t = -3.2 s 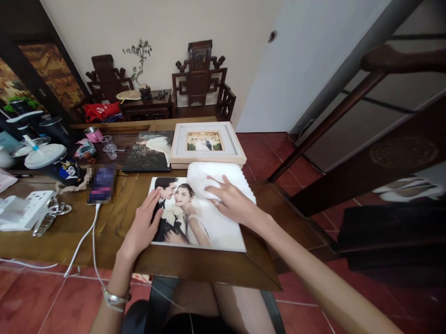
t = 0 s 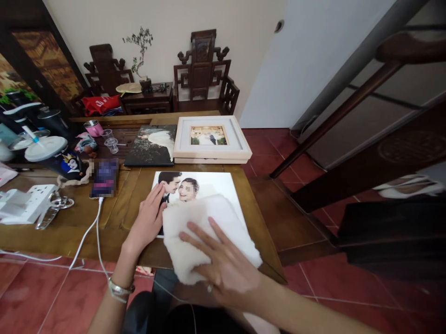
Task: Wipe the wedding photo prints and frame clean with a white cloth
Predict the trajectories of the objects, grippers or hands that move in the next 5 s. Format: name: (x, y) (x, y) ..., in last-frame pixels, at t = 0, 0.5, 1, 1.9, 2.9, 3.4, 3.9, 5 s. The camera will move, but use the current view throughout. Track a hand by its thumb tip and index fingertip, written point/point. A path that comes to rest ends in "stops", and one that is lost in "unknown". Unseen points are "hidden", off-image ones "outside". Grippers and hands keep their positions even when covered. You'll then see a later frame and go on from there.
white fluffy cloth: (208, 235) (185, 194) (232, 209) (224, 178) (230, 182) (242, 243) (227, 177) (229, 191)
left hand: (166, 202)/(169, 185) (149, 195)/(153, 178) (168, 205)/(168, 188) unknown
right hand: (203, 276)/(189, 274) (176, 223)/(164, 216) (228, 230)/(217, 233) (213, 183)/(211, 187) (223, 192)/(220, 196) (252, 281)/(245, 293) (220, 190)/(213, 192) (227, 211)/(216, 213)

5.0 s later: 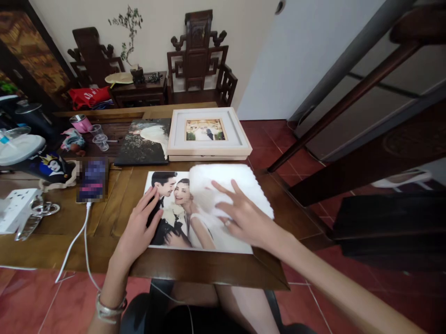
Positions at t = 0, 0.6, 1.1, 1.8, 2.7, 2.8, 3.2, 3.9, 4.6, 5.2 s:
white fluffy cloth: (228, 193) (224, 192) (235, 243) (213, 185) (226, 188) (229, 201) (224, 220) (208, 244) (195, 195) (212, 192)
right hand: (226, 215)/(214, 216) (222, 213)/(209, 214) (240, 284)/(225, 292) (206, 204)/(191, 201) (221, 208)/(209, 208) (224, 227)/(211, 227) (223, 256)/(206, 256) (208, 287)/(187, 283) (189, 226)/(173, 216) (204, 217)/(188, 211)

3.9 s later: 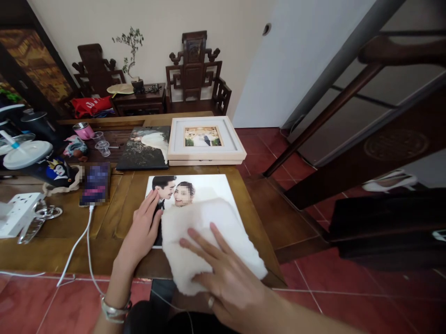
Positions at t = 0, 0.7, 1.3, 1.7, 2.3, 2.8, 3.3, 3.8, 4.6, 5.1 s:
white fluffy cloth: (208, 243) (194, 196) (210, 193) (184, 222) (221, 193) (179, 180) (232, 211) (225, 197) (227, 222) (227, 202)
left hand: (161, 211)/(163, 192) (157, 211)/(163, 192) (158, 211)/(162, 193) (147, 210)/(150, 187) (162, 212)/(165, 195) stops
right hand: (209, 284)/(189, 281) (189, 226)/(174, 217) (204, 217)/(188, 212) (182, 265)/(167, 259) (213, 209)/(204, 211) (169, 191)/(164, 188) (232, 234)/(225, 240) (221, 215)/(213, 220) (232, 254)/(220, 260) (223, 223)/(212, 224)

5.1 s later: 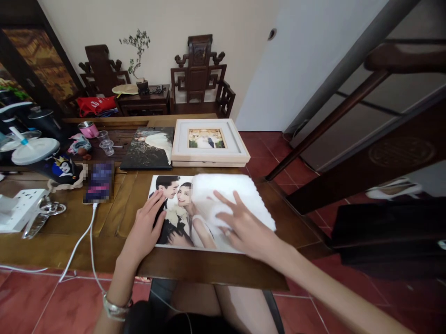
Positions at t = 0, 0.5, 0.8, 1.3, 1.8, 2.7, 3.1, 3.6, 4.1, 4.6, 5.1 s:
white fluffy cloth: (231, 204) (223, 212) (219, 185) (228, 250) (224, 187) (213, 185) (214, 245) (197, 183) (214, 230) (188, 202) (233, 211)
left hand: (165, 212)/(168, 195) (165, 213)/(169, 194) (165, 212)/(169, 194) (165, 212)/(170, 195) (165, 212)/(168, 195) (165, 213)/(168, 194) (164, 211)/(167, 194) (164, 212)/(167, 194) (164, 212)/(168, 194) (155, 211)/(158, 188) (167, 214)/(170, 196)
right hand: (226, 225)/(215, 225) (222, 234)/(209, 235) (212, 199)/(204, 199) (232, 290)/(219, 295) (214, 199)/(208, 201) (206, 201)/(194, 198) (215, 289)/(193, 284) (189, 201)/(177, 195) (216, 268)/(198, 267) (181, 235)/(167, 228) (230, 231)/(223, 239)

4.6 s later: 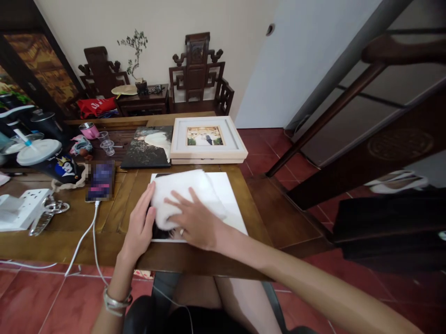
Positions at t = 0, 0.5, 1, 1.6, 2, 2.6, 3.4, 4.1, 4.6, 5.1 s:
white fluffy cloth: (187, 198) (231, 206) (176, 177) (232, 204) (225, 213) (228, 200) (219, 182) (210, 190) (220, 233) (200, 188)
left hand: (155, 206)/(157, 185) (166, 209)/(169, 192) stops
right hand: (181, 229)/(166, 224) (228, 224)/(221, 232) (162, 186)/(157, 186) (228, 224)/(219, 228) (229, 239)/(216, 244) (227, 220)/(215, 223) (210, 191)/(203, 192) (205, 206)/(191, 204) (216, 268)/(195, 263) (196, 206)/(182, 202)

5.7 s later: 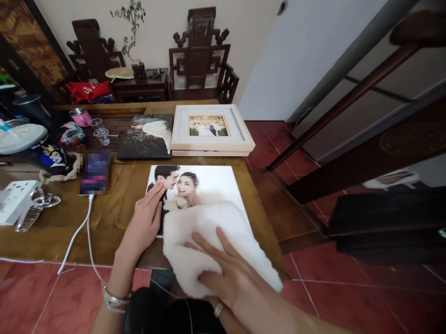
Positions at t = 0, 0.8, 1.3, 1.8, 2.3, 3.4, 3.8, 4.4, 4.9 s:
white fluffy cloth: (215, 249) (196, 230) (228, 185) (185, 171) (236, 196) (243, 232) (227, 192) (239, 232) (214, 180)
left hand: (161, 204)/(169, 187) (155, 209)/(161, 180) (167, 206)/(172, 189) stops
right hand: (217, 288)/(194, 287) (202, 275)/(183, 274) (221, 201)/(210, 205) (179, 185)/(172, 187) (237, 215)/(231, 223) (248, 264)/(240, 275) (229, 212)/(217, 217) (241, 267)/(229, 276) (211, 196)/(197, 197)

